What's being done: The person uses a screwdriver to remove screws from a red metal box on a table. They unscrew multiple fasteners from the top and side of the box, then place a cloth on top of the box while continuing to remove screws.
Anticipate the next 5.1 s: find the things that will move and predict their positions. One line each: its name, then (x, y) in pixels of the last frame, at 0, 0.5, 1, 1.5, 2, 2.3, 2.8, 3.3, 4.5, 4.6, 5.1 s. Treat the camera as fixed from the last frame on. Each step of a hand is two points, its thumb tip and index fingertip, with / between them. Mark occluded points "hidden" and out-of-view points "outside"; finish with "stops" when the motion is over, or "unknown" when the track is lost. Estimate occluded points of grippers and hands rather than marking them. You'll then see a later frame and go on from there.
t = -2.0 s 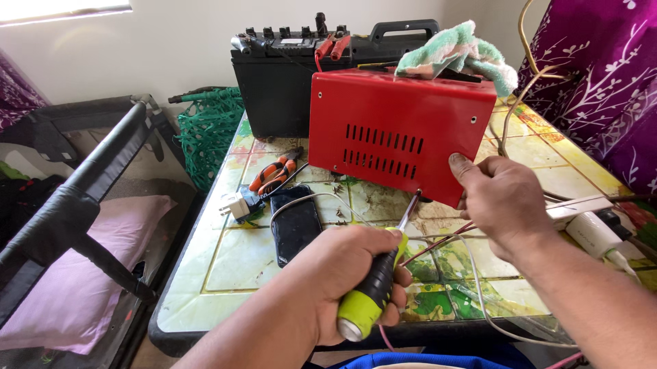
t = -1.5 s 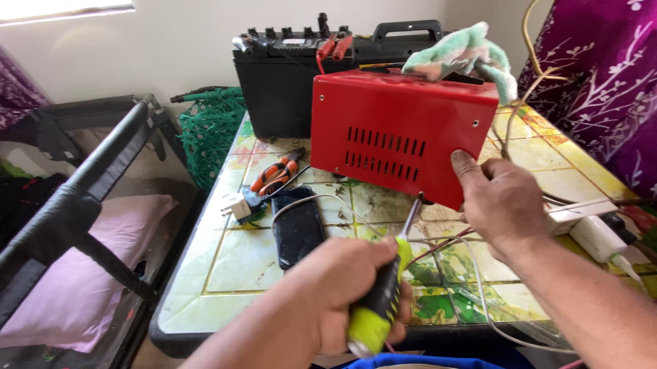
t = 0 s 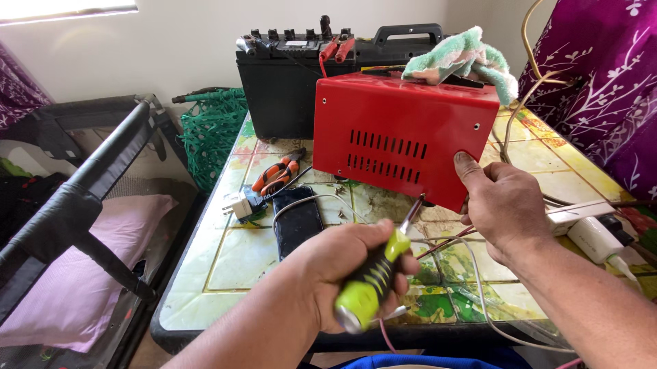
green and black screwdriver: (380, 269) (382, 280) (377, 271) (378, 273) (379, 280) (380, 279) (384, 282) (387, 287) (382, 281) (384, 280) (381, 288)
left hand: (390, 222)/(406, 251) (395, 233)/(396, 260) (393, 223)/(402, 254) (389, 226)/(397, 252) (396, 243)/(396, 257) (378, 238)/(385, 260) (395, 244)/(392, 263) (402, 253)/(402, 274) (399, 243)/(395, 267) (399, 251)/(395, 265) (402, 267)/(390, 283)

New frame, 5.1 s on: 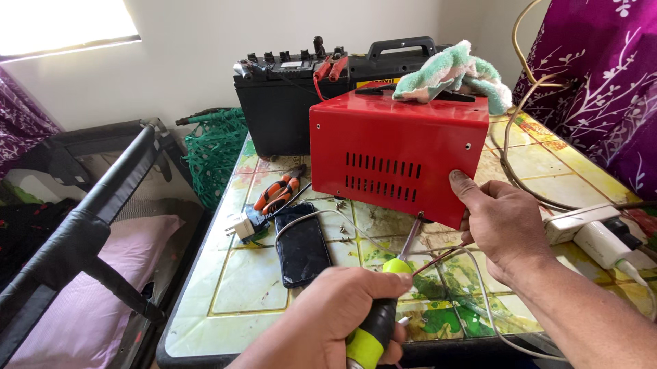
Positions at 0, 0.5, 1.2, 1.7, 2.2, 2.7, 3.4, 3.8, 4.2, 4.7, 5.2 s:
green and black screwdriver: (385, 305) (383, 309) (380, 308) (378, 307) (380, 303) (380, 300) (380, 287) (384, 297) (382, 298) (376, 301) (383, 303)
left hand: (405, 284)/(395, 300) (392, 273)/(395, 303) (405, 274)/(390, 296) (407, 268)/(395, 292) (405, 281)/(387, 307) (403, 266)/(394, 284) (391, 241)/(401, 269) (388, 251)/(408, 274) (405, 262)/(404, 284) (393, 257)/(385, 288) (401, 259)/(396, 281)

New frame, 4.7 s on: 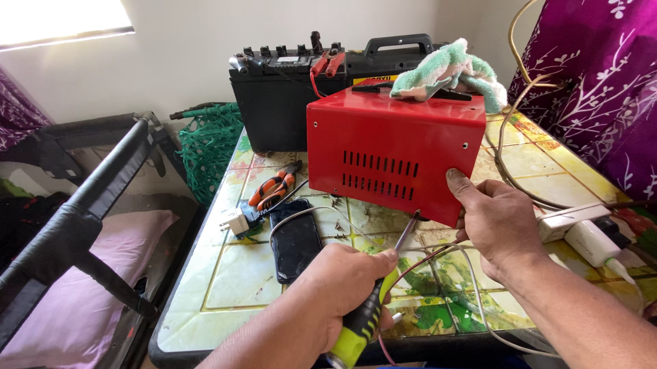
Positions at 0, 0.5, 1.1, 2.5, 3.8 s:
green and black screwdriver: (372, 297) (379, 299) (377, 305) (373, 291) (384, 287)
left hand: (389, 254)/(381, 284) (397, 256)/(392, 277) (407, 271)/(393, 289) (387, 264)/(385, 283) (394, 247)/(398, 278)

